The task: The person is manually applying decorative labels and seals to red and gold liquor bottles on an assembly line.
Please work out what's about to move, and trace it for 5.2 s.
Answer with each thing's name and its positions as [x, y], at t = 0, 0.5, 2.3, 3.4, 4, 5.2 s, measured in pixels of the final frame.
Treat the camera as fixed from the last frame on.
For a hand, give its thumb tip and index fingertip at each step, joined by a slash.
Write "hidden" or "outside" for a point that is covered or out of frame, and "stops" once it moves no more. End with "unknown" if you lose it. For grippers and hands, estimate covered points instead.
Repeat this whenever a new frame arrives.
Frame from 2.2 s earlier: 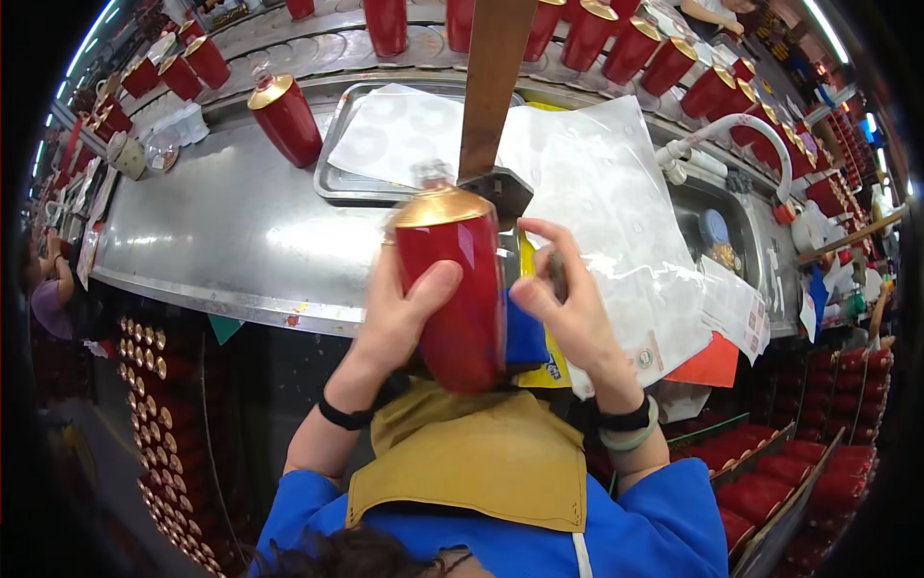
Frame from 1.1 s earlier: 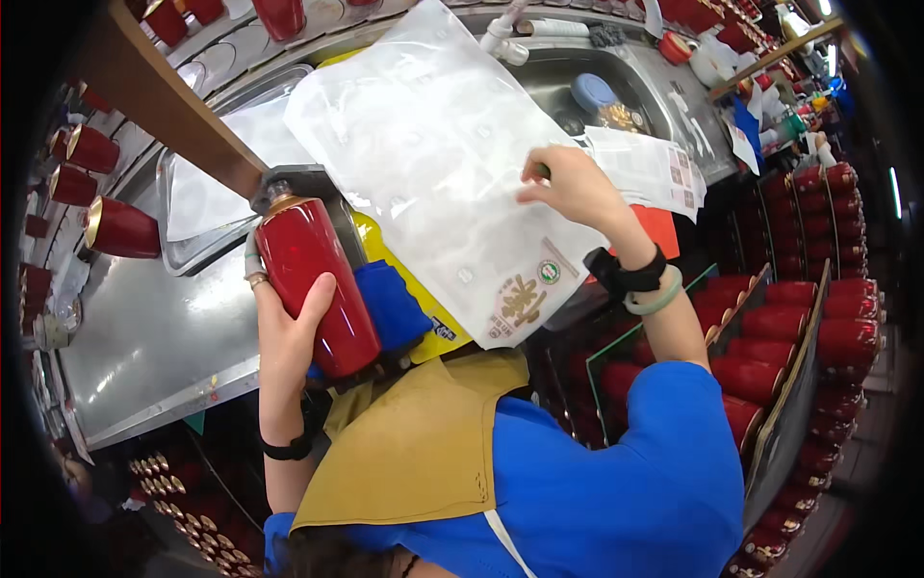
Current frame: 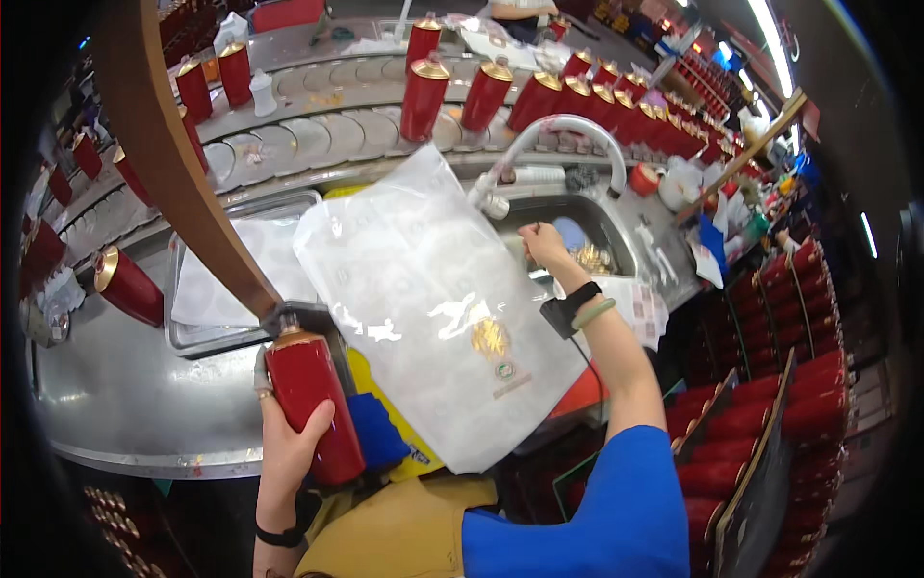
large gold character decal with green seal: [495, 351] [492, 348] [304, 442] [280, 437] [268, 415] [253, 394]
dark green scraper: [489, 346] [494, 319] [429, 325] [354, 328] [363, 365] [359, 370]
left hand: [326, 400]/[285, 357] [328, 402]/[285, 356] [321, 470]/[266, 388] [344, 449]/[281, 375] [337, 442]/[293, 388] unknown
right hand: [518, 231]/[519, 239] [486, 343]/[488, 323] [397, 321]/[371, 304] [309, 336]/[315, 319] [314, 370]/[324, 331] [316, 381]/[323, 334]

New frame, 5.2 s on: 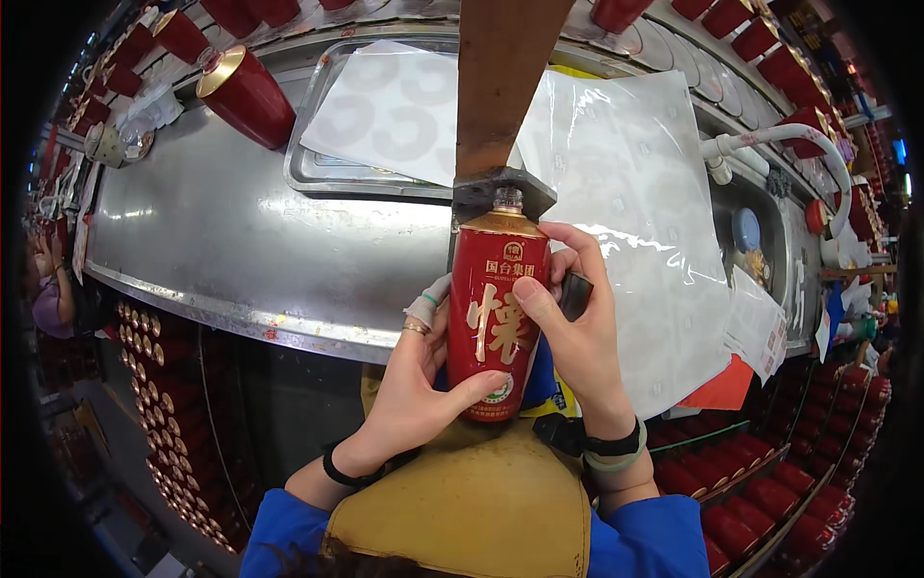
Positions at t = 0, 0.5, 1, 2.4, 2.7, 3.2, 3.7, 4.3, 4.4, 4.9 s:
dark green scraper: [573, 295] [574, 294] [573, 290] [565, 365] [509, 442] [510, 436] [508, 436] [462, 267] [469, 211] [588, 223]
right hand: [512, 287]/[538, 229] [513, 285]/[539, 230] [510, 282]/[538, 226] [568, 356]/[568, 321] [513, 423]/[512, 401] [512, 415]/[513, 395] [512, 416]/[511, 399] [494, 293]/[473, 270] [503, 253]/[485, 230] [574, 233]/[582, 202]

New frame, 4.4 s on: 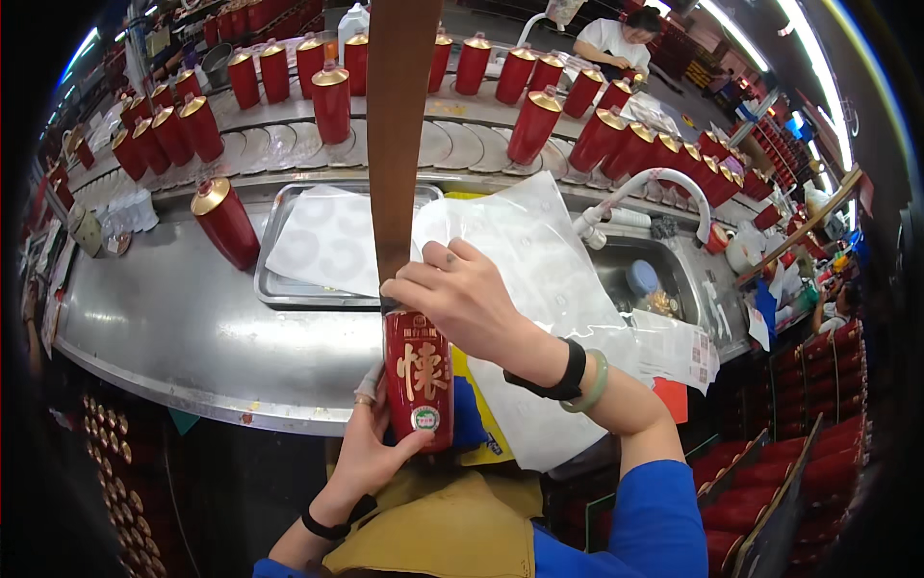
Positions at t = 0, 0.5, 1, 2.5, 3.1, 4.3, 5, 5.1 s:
dark green scraper: [390, 301] [467, 296] [453, 408] hidden hidden [463, 455] [483, 407] [455, 417]
left hand: [430, 434]/[387, 362] [430, 436]/[386, 357] [407, 419]/[394, 370] [412, 432]/[365, 378] [413, 442]/[382, 382] [439, 410]/[395, 352] [427, 418]/[397, 357] [421, 409]/[397, 355]
right hand: [416, 326]/[401, 311] [460, 304]/[460, 282] [460, 393]/[466, 372] [444, 390]/[437, 375] [422, 373]/[410, 357] [492, 445]/[481, 445] [487, 413]/[483, 403] [480, 428]/[467, 421]

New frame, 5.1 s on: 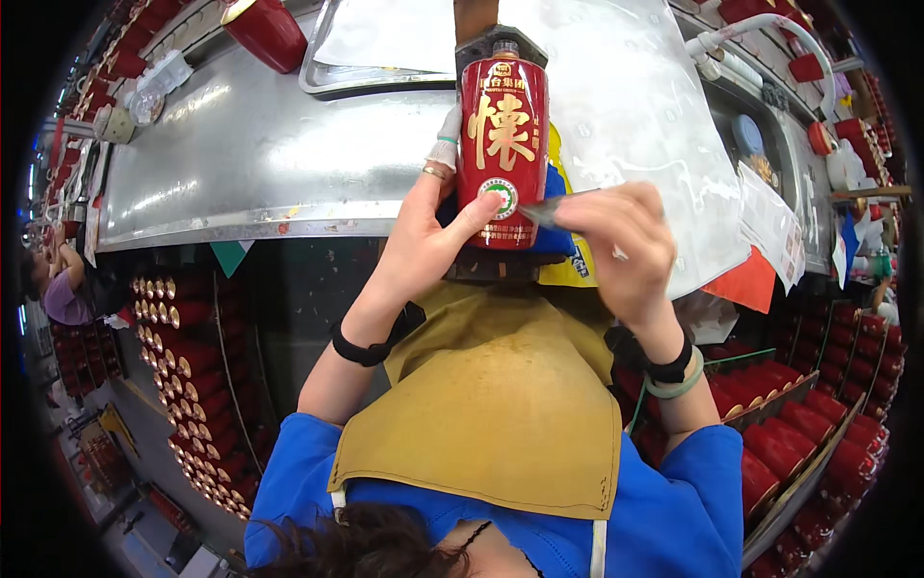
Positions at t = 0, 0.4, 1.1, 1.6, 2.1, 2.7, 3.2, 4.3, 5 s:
large gold character decal with green seal: [501, 144] [510, 146] [522, 126] [502, 152] [503, 160] [498, 144] [493, 146] [494, 146] [519, 186]
dark green scraper: [543, 212] [491, 297] [486, 291] [481, 286] [475, 92] [556, 237] [614, 184] [623, 181] [495, 160]
left hand: [499, 197]/[472, 132] [416, 129]/[460, 118] [338, 134]/[445, 126] [373, 125]/[455, 135] [378, 123]/[456, 134] [502, 154]/[482, 125] [540, 229]/[484, 132] [525, 221]/[458, 130] [502, 236]/[446, 145]
right hand: [572, 233]/[560, 218] [535, 281]/[510, 263] [479, 181]/[467, 162] [506, 223]/[488, 210] [510, 104]/[501, 81] [576, 239]/[571, 225] [612, 191]/[623, 174] [623, 185]/[632, 165] [522, 163]/[509, 140]

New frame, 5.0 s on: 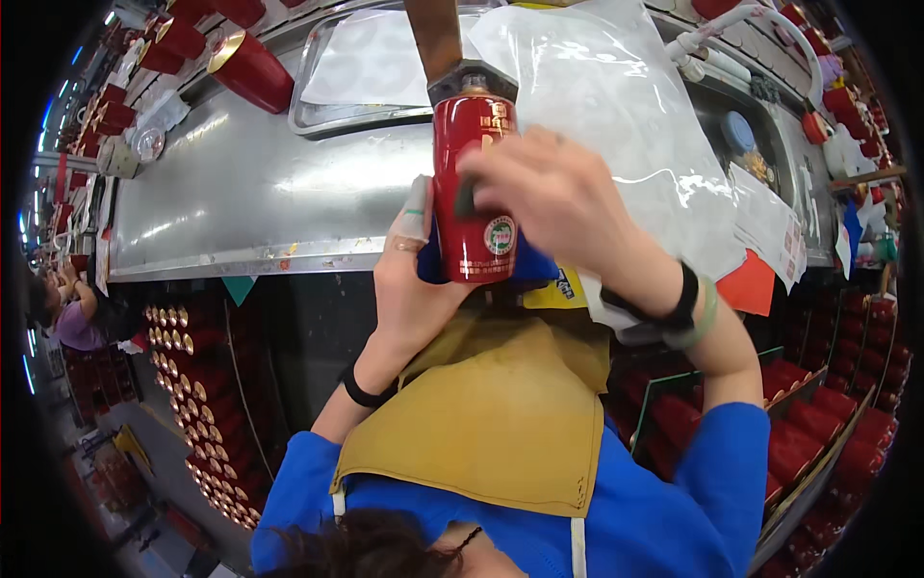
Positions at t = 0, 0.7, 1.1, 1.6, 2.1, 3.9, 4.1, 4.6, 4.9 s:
red bottle with gold shoulder: [476, 185] [468, 184] [470, 188] [463, 192] [459, 195] [459, 197] [463, 196] [481, 191] [478, 186]
large gold character decal with green seal: [498, 217] [463, 187] hidden hidden hidden hidden hidden hidden hidden
small square gold decal: hidden hidden hidden hidden hidden hidden hidden [665, 114] [501, 156]
dark green scraper: [466, 198] [622, 141] [674, 126] hidden hidden hidden hidden [707, 136] [582, 157]
left hand: [485, 265]/[425, 182] [478, 268]/[425, 179] [492, 263]/[440, 169] [475, 263]/[431, 173] [474, 268]/[421, 172] [485, 270]/[421, 179] [491, 272]/[424, 179] [491, 276]/[414, 179] [485, 233]/[417, 146]
right hand: [494, 198]/[478, 178] [498, 230]/[475, 232] [648, 122]/[658, 115] [773, 234]/[775, 220] [761, 199]/[762, 193] [698, 138]/[711, 143] [699, 134]/[712, 139] [675, 121]/[679, 107] [518, 152]/[526, 149]

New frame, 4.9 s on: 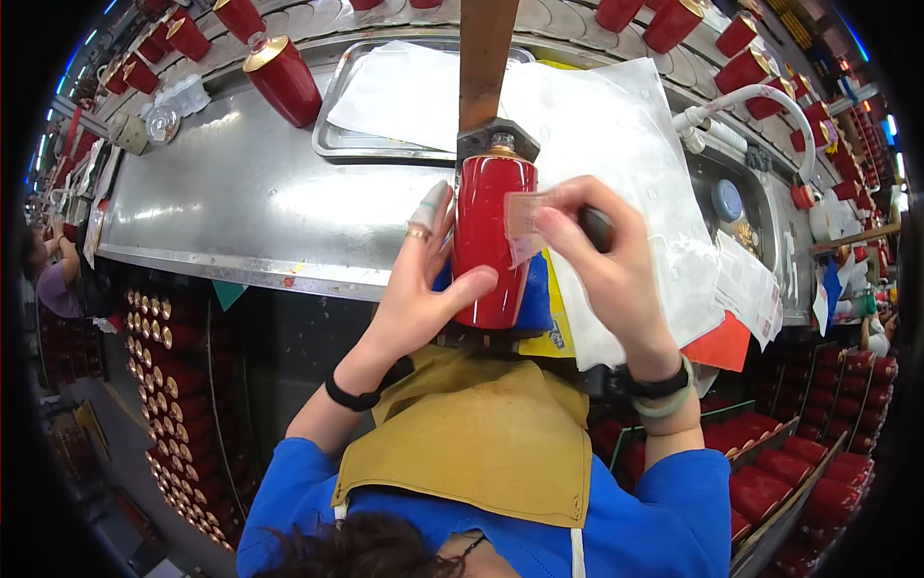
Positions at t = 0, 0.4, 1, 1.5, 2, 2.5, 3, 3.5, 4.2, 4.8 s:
small square gold decal: [524, 217] [497, 205] stops
dark green scraper: [595, 227] [564, 198] [560, 203] [560, 218] [556, 221] [527, 310] [514, 324] [515, 321] [570, 289] [556, 228]
left hand: [498, 283]/[440, 191] [507, 260]/[463, 193] [507, 261]/[471, 198] [504, 260]/[466, 197] [503, 260]/[464, 199] [495, 256]/[465, 199] [496, 259]/[462, 197] stops
right hand: [540, 215]/[546, 213] [517, 179]/[532, 170] [509, 187]/[529, 177] [516, 196]/[532, 190] [508, 204]/[529, 195] [533, 283]/[533, 263] [518, 301]/[517, 283] [510, 300]/[520, 285] [549, 225]/[540, 226] [515, 211]/[529, 216]

